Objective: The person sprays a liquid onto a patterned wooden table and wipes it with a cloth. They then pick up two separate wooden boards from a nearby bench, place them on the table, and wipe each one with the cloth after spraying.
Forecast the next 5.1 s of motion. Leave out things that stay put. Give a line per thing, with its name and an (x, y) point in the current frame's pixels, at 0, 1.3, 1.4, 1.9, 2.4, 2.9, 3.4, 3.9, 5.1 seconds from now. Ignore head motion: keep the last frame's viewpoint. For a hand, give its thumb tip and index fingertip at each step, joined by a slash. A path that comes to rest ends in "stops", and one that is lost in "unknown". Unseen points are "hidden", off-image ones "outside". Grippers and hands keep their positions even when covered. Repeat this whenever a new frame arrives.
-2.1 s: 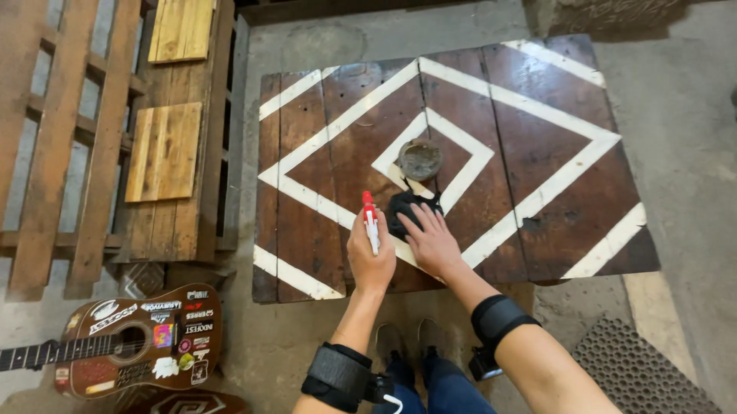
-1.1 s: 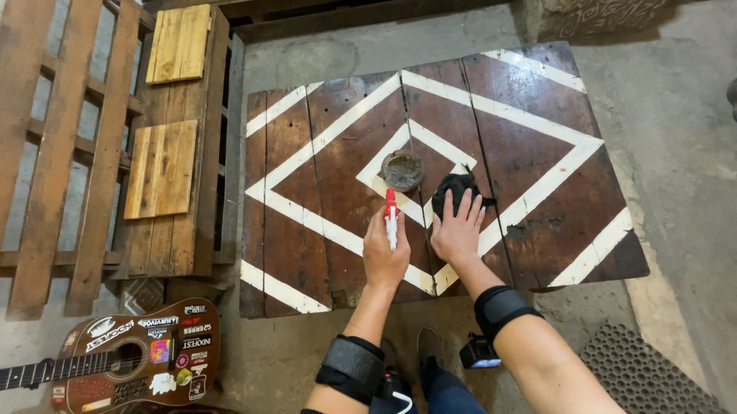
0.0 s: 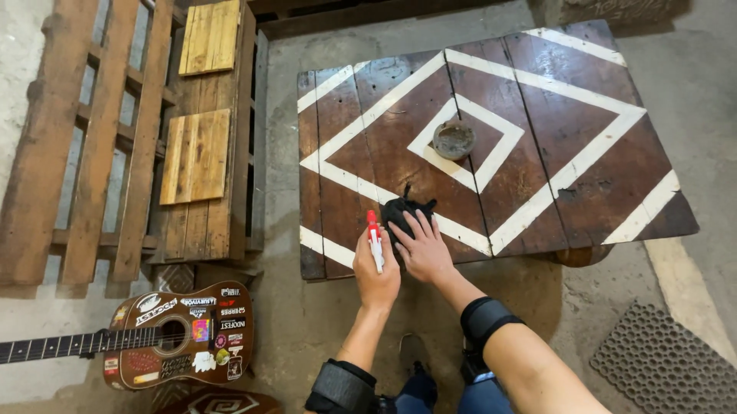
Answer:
white spray bottle with red nozzle: (375, 244) (469, 224) (454, 228) (383, 276) (412, 277) (486, 244) (531, 206) (542, 158) (534, 141)
dark green and black cloth: (405, 215) (515, 200) (502, 203) (428, 221) (427, 240) (491, 234) (528, 224) (546, 188) (539, 122)
left hand: (383, 234)/(378, 224) (478, 213)/(469, 205) (464, 217)/(458, 213) (391, 264)/(386, 260) (420, 265)/(414, 256) (497, 232)/(488, 225) (545, 193)/(536, 193) (555, 146)/(541, 145) (543, 127)/(531, 131)
right hand: (398, 246)/(391, 222) (496, 225)/(504, 198) (483, 229)/(490, 203) (413, 251)/(410, 226) (445, 272)/(422, 253) (511, 255)/(492, 238) (541, 226)/(533, 213) (556, 185)/(556, 169) (527, 149)/(525, 123)

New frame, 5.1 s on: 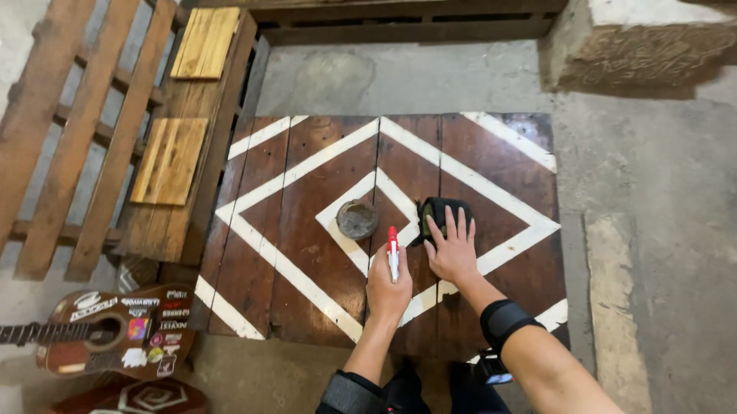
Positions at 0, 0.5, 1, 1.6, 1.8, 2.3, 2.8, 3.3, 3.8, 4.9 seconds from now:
white spray bottle with red nozzle: (393, 258) (391, 247) (392, 243) (470, 238) (494, 239) (493, 235) (436, 250) (384, 271) (399, 298) (482, 301)
dark green and black cloth: (443, 219) (414, 218) (407, 214) (475, 203) (503, 201) (535, 197) (535, 206) (438, 230) (418, 264) (542, 270)
left hand: (401, 248)/(397, 244) (399, 238)/(396, 230) (401, 236)/(399, 232) (483, 232)/(475, 230) (507, 234)/(496, 229) (507, 228)/(497, 229) (446, 243)/(439, 241) (393, 266)/(390, 261) (410, 294)/(408, 290) (495, 298)/(487, 298)
right hand: (426, 243)/(429, 215) (404, 247)/(398, 223) (401, 242)/(395, 225) (468, 229)/(467, 206) (492, 224)/(493, 202) (516, 216)/(528, 192) (506, 222)/(522, 198) (422, 252)/(423, 227) (413, 293)/(412, 279) (520, 292)/(533, 265)

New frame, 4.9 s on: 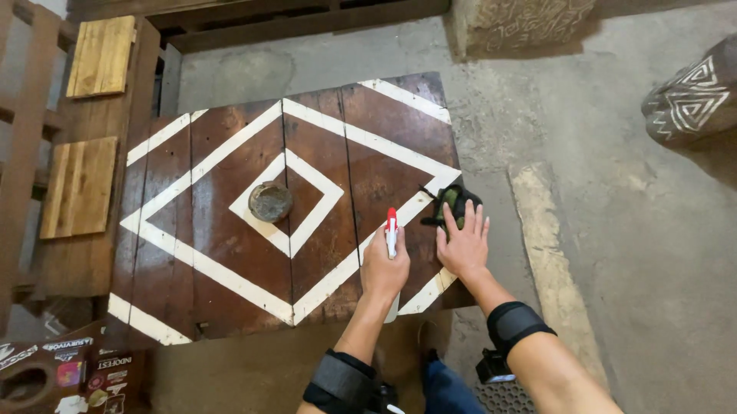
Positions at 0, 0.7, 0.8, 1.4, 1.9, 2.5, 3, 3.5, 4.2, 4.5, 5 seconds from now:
white spray bottle with red nozzle: (391, 236) (282, 281) (277, 286) (300, 295) (370, 285) (393, 281) (316, 311) (268, 334) (380, 299) (440, 285) (458, 233)
dark green and black cloth: (455, 206) (370, 214) (362, 218) (341, 253) (396, 228) (462, 233) (396, 247) (321, 274) (430, 261) (458, 249) (455, 212)
left hand: (400, 229)/(398, 233) (284, 274)/(286, 274) (279, 279)/(282, 281) (304, 289)/(306, 286) (379, 279)/(375, 277) (403, 276)/(399, 278) (319, 308)/(319, 302) (268, 332)/(271, 323) (390, 293)/(389, 297) (460, 279)/(450, 268) (480, 227)/(459, 215)
right hand: (440, 230)/(446, 203) (340, 247)/(344, 219) (329, 251)/(332, 223) (333, 295)/(326, 280) (396, 264)/(387, 241) (450, 266)/(456, 240) (372, 289)/(379, 263) (307, 332)/(296, 309) (462, 294)/(436, 284) (494, 277)/(476, 254) (484, 229)/(486, 196)

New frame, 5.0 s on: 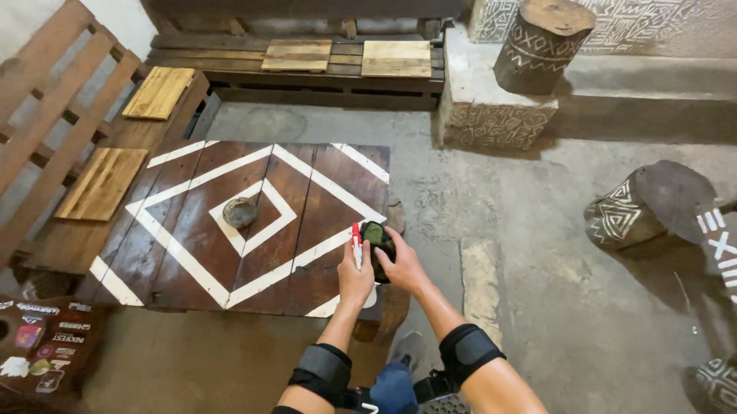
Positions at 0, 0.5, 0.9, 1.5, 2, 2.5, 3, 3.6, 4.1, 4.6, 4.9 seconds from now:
white spray bottle with red nozzle: (357, 250) (348, 186) (334, 164) (331, 195) (331, 195) (331, 195) (331, 195) hidden hidden hidden hidden
dark green and black cloth: (378, 245) (367, 195) (348, 174) (353, 201) (346, 204) (346, 204) (346, 204) hidden hidden hidden hidden
left hand: (367, 243)/(359, 234) (357, 174)/(345, 174) (342, 154)/(327, 150) (367, 200)/(338, 214) (415, 133)/(399, 134) (429, 90)/(418, 89) (404, 32)/(394, 34) (379, 10)/(373, 15) outside/(344, 4) outside outside/(293, 2)
right hand: (378, 251)/(387, 227) (370, 197)/(372, 172) (351, 171)/(353, 151) (372, 197)/(362, 176) (431, 133)/(425, 123) (448, 95)/(444, 88) (428, 32)/(426, 28) outside outside outside outside

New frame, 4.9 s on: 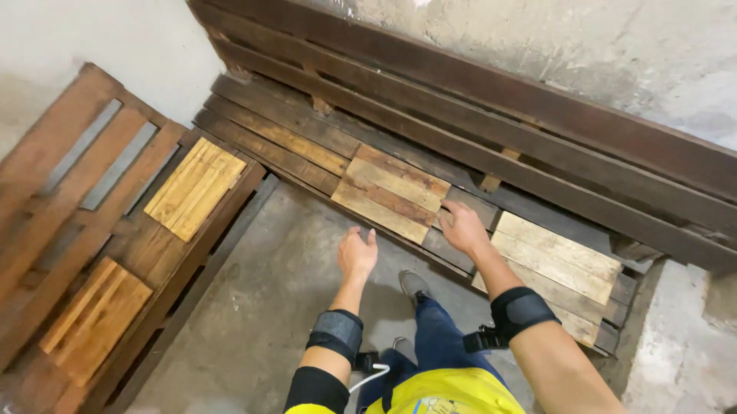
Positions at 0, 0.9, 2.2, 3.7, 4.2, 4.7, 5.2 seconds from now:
wooden board with reddish-brown stripes: (390, 193) (393, 220) (387, 221) outside outside outside outside
left hand: (372, 231)/(357, 228) (366, 237)/(358, 248) (356, 242)/(350, 247) outside outside outside outside
right hand: (440, 217)/(443, 202) (427, 223)/(441, 229) (437, 228)/(458, 232) outside outside outside outside

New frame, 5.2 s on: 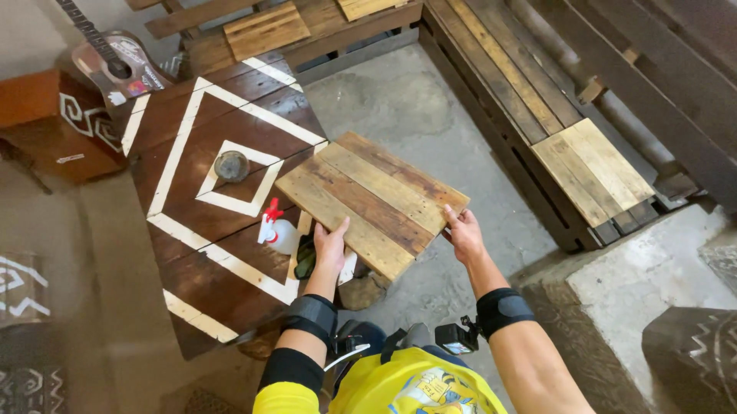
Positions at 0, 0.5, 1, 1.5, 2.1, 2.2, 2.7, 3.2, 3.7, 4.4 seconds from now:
white spray bottle with red nozzle: (278, 231) (278, 231) (278, 231) (278, 231) (278, 231) (278, 231) (278, 231) (267, 217) (253, 214) (227, 218)
dark green and black cloth: (305, 256) (305, 256) (305, 256) (305, 256) (290, 254) (284, 253) (242, 256) (114, 238) stops
wooden board with reddish-brown stripes: (373, 202) (331, 213) (341, 209) (342, 212) (338, 208) (340, 207) (336, 208) (338, 207) (334, 205) (321, 195)
left hand: (347, 219)/(332, 210) (311, 230)/(293, 216) (318, 247)/(316, 245) (308, 259)/(288, 258) (302, 263)/(301, 257) (295, 258)/(293, 255) (266, 255)/(263, 253) (285, 228)/(254, 212) (268, 222)/(252, 208) (242, 227)/(229, 216)
right hand: (447, 206)/(448, 208) (397, 228)/(400, 230) (388, 240)/(395, 234) (381, 252)/(399, 243) (378, 250)/(394, 239) (379, 249)/(395, 240) (375, 248)/(391, 240) (375, 250)/(391, 241) (367, 249)/(384, 241) (352, 240)/(367, 242)

